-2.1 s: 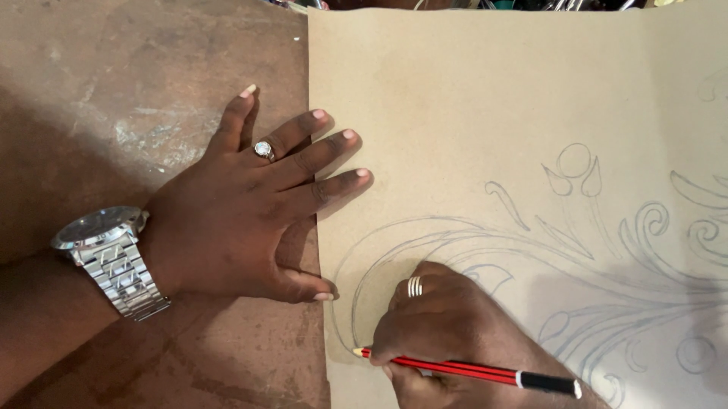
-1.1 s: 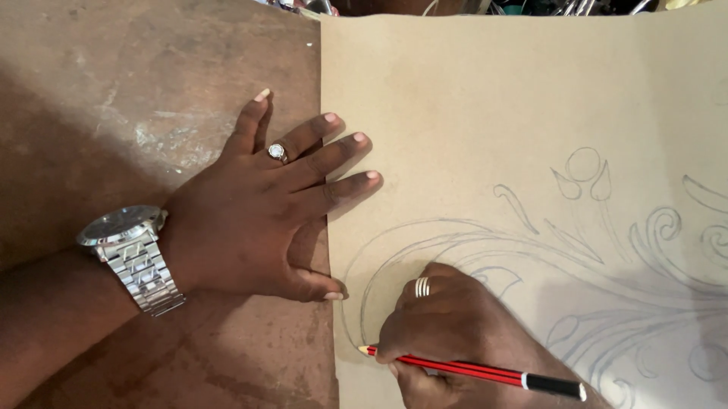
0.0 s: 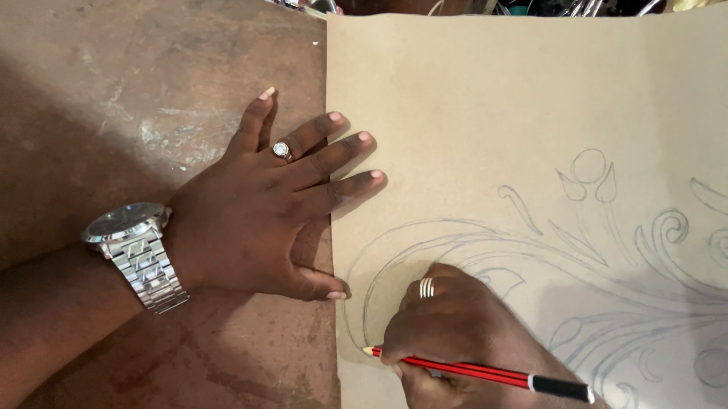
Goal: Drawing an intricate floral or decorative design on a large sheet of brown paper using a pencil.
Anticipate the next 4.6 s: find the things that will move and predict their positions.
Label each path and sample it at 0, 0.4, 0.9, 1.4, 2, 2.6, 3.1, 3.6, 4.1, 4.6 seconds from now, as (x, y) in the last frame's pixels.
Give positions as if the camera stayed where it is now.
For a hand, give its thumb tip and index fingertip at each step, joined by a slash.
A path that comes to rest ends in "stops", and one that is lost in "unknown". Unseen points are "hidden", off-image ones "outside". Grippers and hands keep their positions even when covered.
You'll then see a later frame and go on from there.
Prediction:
red and black pencil: (478, 371) (471, 370) (470, 370) (481, 371) (471, 371) (473, 373) (472, 371) (464, 371) (469, 372) (462, 366)
right hand: (395, 371)/(401, 365) (388, 365)/(394, 361) (391, 365)/(392, 361) (402, 365)/(402, 364) (391, 365)/(391, 358) (391, 366)/(397, 363) (388, 367)/(390, 360) (391, 352)/(384, 348) (393, 359)/(387, 354) (391, 342)/(380, 334)

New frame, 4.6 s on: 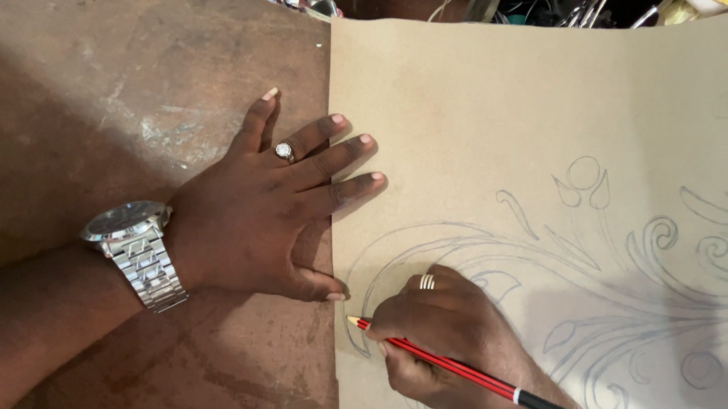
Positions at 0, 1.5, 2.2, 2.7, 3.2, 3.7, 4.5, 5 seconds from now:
red and black pencil: (457, 367) (460, 373) (453, 371) (450, 366) (450, 365) (452, 371) (453, 367) (446, 357)
right hand: (388, 342)/(379, 333) (390, 350)/(383, 348) (385, 346)/(383, 341) (383, 334)/(378, 326) (380, 337)/(378, 327) (380, 346)/(381, 338) (383, 344)/(380, 338) (382, 327)/(384, 316)

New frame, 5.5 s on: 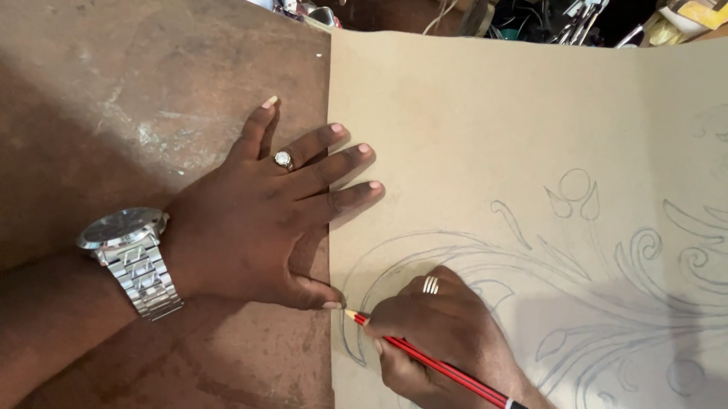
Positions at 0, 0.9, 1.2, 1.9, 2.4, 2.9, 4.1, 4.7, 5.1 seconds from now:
red and black pencil: (441, 366) (444, 352) (449, 365) (447, 344) (441, 347) (441, 341) (446, 338) (447, 337) (441, 343)
right hand: (379, 336)/(376, 329) (391, 326)/(390, 311) (389, 340)/(384, 331) (397, 311)/(394, 294) (392, 319)/(389, 300) (397, 309)/(395, 292) (400, 302)/(401, 285) (406, 299)/(406, 281) (397, 308)/(397, 291)

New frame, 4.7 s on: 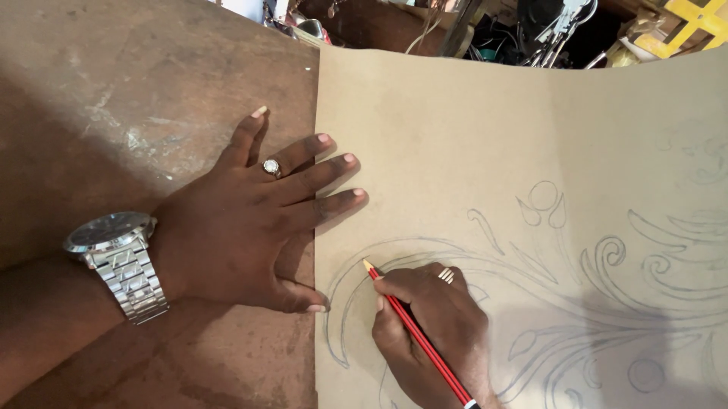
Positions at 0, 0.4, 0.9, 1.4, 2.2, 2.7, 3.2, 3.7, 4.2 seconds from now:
red and black pencil: (422, 340) (416, 346) (430, 338) (508, 345) (421, 377) (503, 348) (573, 322) (634, 300) (623, 282)
large brown paper sheet with floral sketch: (521, 232) (521, 232) (521, 232) (534, 230) (525, 242) (432, 231) (444, 254) (519, 254) (519, 248)
left hand: (318, 317)/(354, 194) (318, 316)/(355, 193) (321, 319)/(360, 194) (344, 367)/(359, 256) (329, 371)/(353, 269) (335, 373)/(340, 278) (330, 389)/(346, 289) (331, 398)/(353, 286) (334, 346)/(349, 284)
right hand: (383, 303)/(383, 286) (374, 312)/(373, 296) (394, 296)/(395, 280) (461, 304)/(462, 296) (402, 364)/(405, 352) unknown

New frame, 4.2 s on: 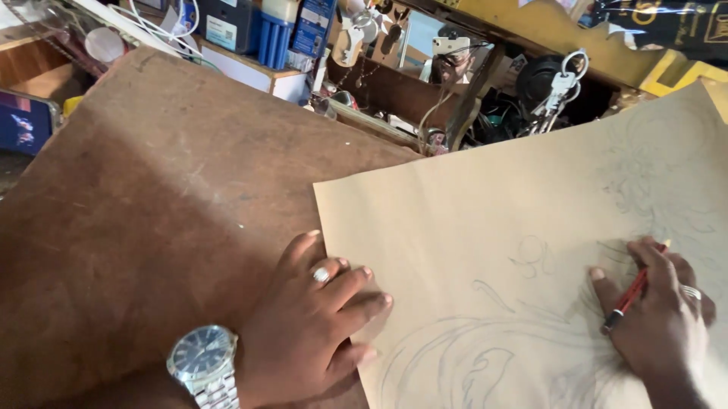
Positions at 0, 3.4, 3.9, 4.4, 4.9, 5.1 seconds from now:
red and black pencil: (635, 290) hidden hidden (418, 379) (425, 368) (425, 370)
large brown paper sheet with floral sketch: (535, 261) (524, 240) stops
left hand: (374, 357)/(384, 300) (576, 190)/(563, 159) (576, 189)/(565, 161) stops

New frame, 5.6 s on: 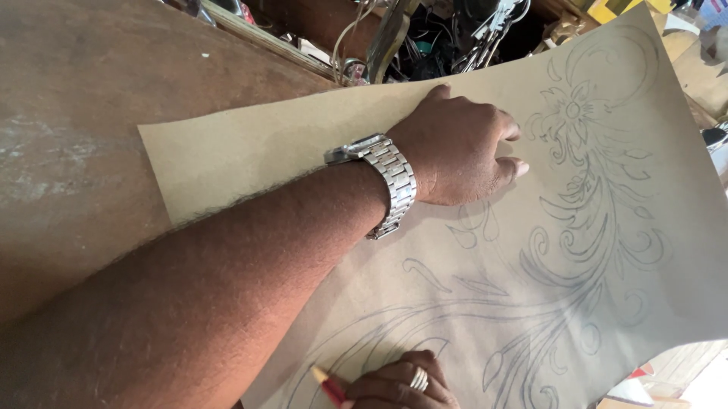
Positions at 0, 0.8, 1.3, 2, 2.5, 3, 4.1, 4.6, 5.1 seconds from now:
red and black pencil: (331, 389) (336, 389) (363, 371) (359, 374) (380, 372) (359, 377) (403, 371) (413, 369) (403, 372)
left hand: (520, 170)/(505, 138) (519, 172)/(503, 139) (515, 173)/(502, 142) (512, 177)/(499, 148) (507, 178)/(496, 148) (507, 179)/(495, 150) (503, 178)/(492, 148) stops
right hand: (345, 395)/(350, 398) (350, 389)/(361, 392) (368, 393)/(375, 385) (361, 391)/(376, 384) (370, 387)/(387, 381) (364, 392)/(383, 383) (396, 377)/(407, 373) (403, 374)/(412, 369) (402, 374)/(411, 371)

